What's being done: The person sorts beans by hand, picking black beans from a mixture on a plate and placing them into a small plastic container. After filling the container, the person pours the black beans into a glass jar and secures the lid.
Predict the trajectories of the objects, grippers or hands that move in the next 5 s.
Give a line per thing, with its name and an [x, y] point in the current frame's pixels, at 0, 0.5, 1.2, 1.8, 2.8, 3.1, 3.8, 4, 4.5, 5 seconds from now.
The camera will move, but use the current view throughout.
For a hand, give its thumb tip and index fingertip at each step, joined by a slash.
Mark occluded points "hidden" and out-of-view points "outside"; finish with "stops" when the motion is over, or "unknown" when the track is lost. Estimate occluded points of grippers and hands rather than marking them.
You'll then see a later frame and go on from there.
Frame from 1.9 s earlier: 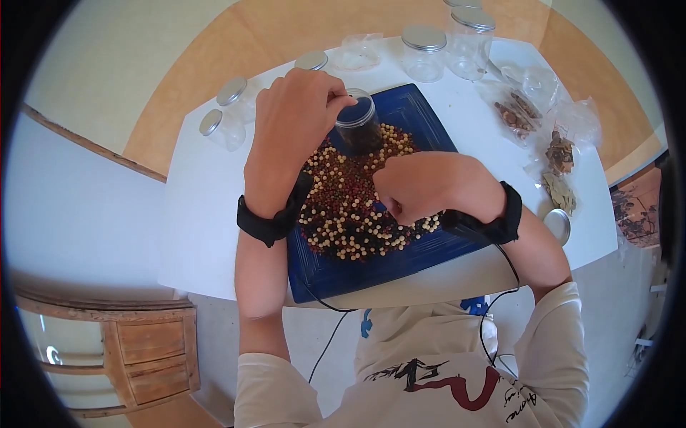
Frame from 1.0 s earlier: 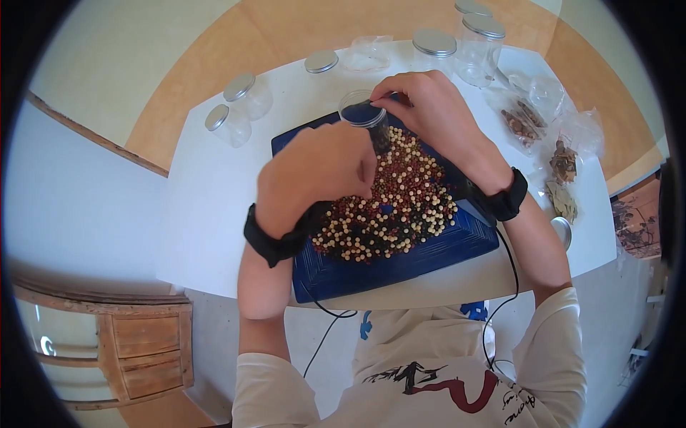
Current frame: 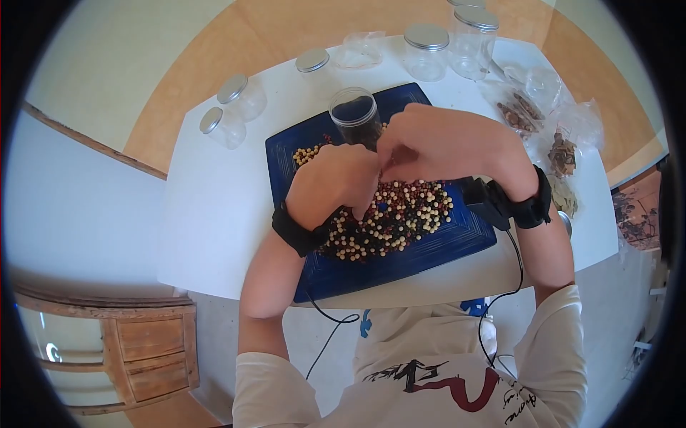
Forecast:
left hand: [355, 217]/[359, 192] [359, 219]/[360, 200] [363, 186]/[358, 176] [335, 97]/[327, 92] [329, 155]/[323, 150] [325, 222]/[331, 210] [336, 222]/[332, 213] [335, 221]/[334, 212] [325, 122]/[323, 107] [326, 104]/[328, 97]
right hand: [388, 172]/[385, 164] [406, 207]/[401, 202] [405, 223]/[400, 218] [401, 212]/[396, 207] [370, 97]/[376, 94] [366, 103]/[375, 100] [376, 184]/[381, 181] [392, 201]/[385, 196] [399, 208]/[397, 204] [396, 214]/[393, 209]

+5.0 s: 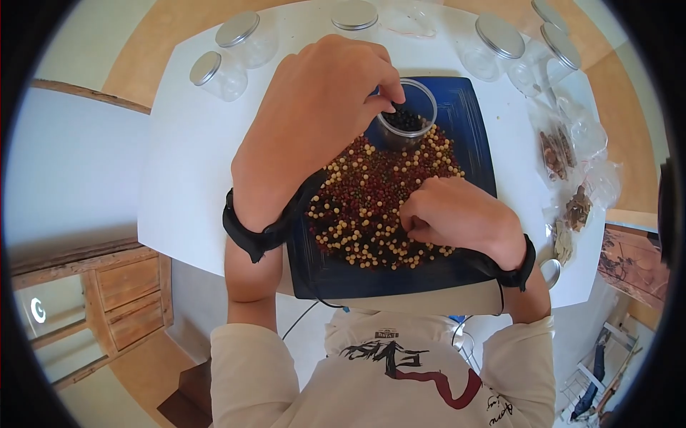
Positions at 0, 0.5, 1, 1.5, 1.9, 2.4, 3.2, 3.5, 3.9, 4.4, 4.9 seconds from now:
black bean: hidden hidden hidden hidden hidden hidden hidden [423, 189] [435, 103] hidden hidden
left hand: [379, 100]/[385, 92] [385, 103]/[381, 93] [379, 94]/[374, 100] [387, 113]/[377, 120] [405, 201]/[410, 201] [411, 203]/[405, 202] [391, 103]/[375, 113] [386, 104]/[369, 105] [390, 124]/[383, 112] [393, 155]/[385, 137] [329, 125]/[338, 101]
right hand: [417, 232]/[415, 226] [416, 241]/[417, 233] [432, 229]/[423, 224] [441, 119]/[440, 113] [429, 111]/[448, 110] [456, 136]/[464, 138] [435, 220]/[432, 216] [437, 191]/[432, 185] [449, 115]/[449, 106] [540, 80]/[537, 74] [533, 125]/[530, 115]

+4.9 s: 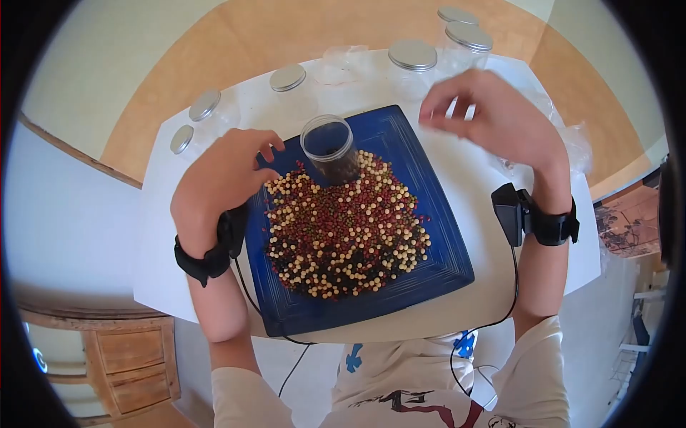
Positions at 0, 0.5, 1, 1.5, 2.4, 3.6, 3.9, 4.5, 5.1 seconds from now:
left hand: [269, 168]/[274, 147] [309, 220]/[311, 201] [311, 220]/[312, 210] [327, 222]/[329, 212] [360, 232]/[363, 220] [369, 215]/[371, 208] [352, 229]/[354, 223] [348, 236]/[346, 231] [344, 232]/[346, 225]
right hand: [430, 106]/[431, 101] [411, 206]/[404, 190] [382, 190]/[383, 191] [369, 232]/[365, 229] [358, 281]/[355, 259] [401, 250]/[395, 214] [304, 352]/[296, 327] [296, 366]/[290, 348] [288, 358]/[281, 342]

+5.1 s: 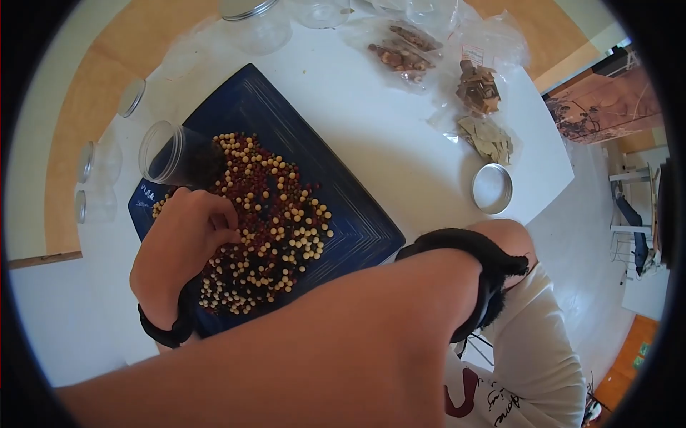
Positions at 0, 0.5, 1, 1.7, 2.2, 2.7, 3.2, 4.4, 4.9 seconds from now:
left hand: [232, 236]/[230, 228] [231, 234]/[225, 228] [241, 249]/[234, 228] [219, 227]/[209, 217] [211, 240]/[206, 227] [222, 254]/[220, 244] [221, 254]/[221, 248] [236, 263]/[238, 252] [245, 249]/[244, 238]
right hand: [208, 406]/[194, 392] [212, 407]/[198, 395] [221, 399]/[207, 388] [251, 249]/[235, 246] [247, 257]/[242, 253] [171, 206]/[157, 196] [161, 151]/[160, 141] [158, 178]/[179, 164] [208, 214]/[223, 196]

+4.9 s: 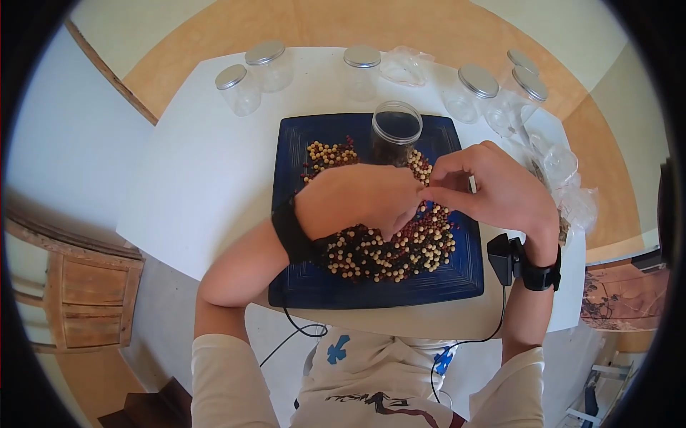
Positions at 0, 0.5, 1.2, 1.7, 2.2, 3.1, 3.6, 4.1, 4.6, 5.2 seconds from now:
left hand: [382, 232]/[389, 225] [401, 102]/[394, 97] [396, 100]/[378, 98] [380, 140]/[367, 136] [314, 200]/[325, 187] [311, 211]/[321, 193] [315, 217]/[323, 208] [318, 219]/[327, 210] [320, 213]/[319, 207] [402, 100]/[398, 94]
right hand: [430, 193]/[440, 191] [426, 240]/[419, 231] [420, 245]/[417, 238] [410, 139]/[416, 134] [412, 127]/[421, 125] [420, 169]/[429, 166] [417, 215]/[420, 206] [413, 234]/[413, 221] [415, 234]/[409, 222] [420, 241]/[413, 232]

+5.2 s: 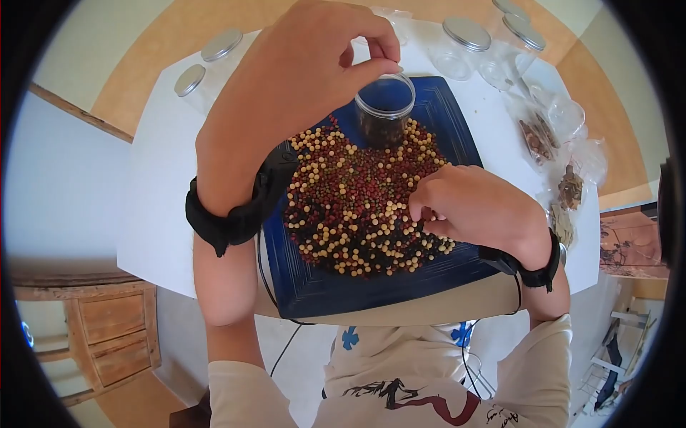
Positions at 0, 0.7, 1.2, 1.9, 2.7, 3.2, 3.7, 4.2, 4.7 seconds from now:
left hand: [386, 67]/[380, 60] [364, 63]/[356, 60] [371, 69]/[356, 63] [390, 222]/[402, 207] [390, 227]/[393, 223] [395, 212]/[390, 218] [378, 160]/[387, 152] [368, 89]/[365, 78] [327, 153]/[322, 148]
right hand: [430, 224]/[421, 215] [412, 125]/[420, 120] [406, 96]/[409, 93] [458, 185]/[459, 178] [465, 194]/[463, 178] [430, 104]/[428, 95] [420, 97]/[420, 94] [418, 103]/[420, 99] [406, 173]/[403, 167]

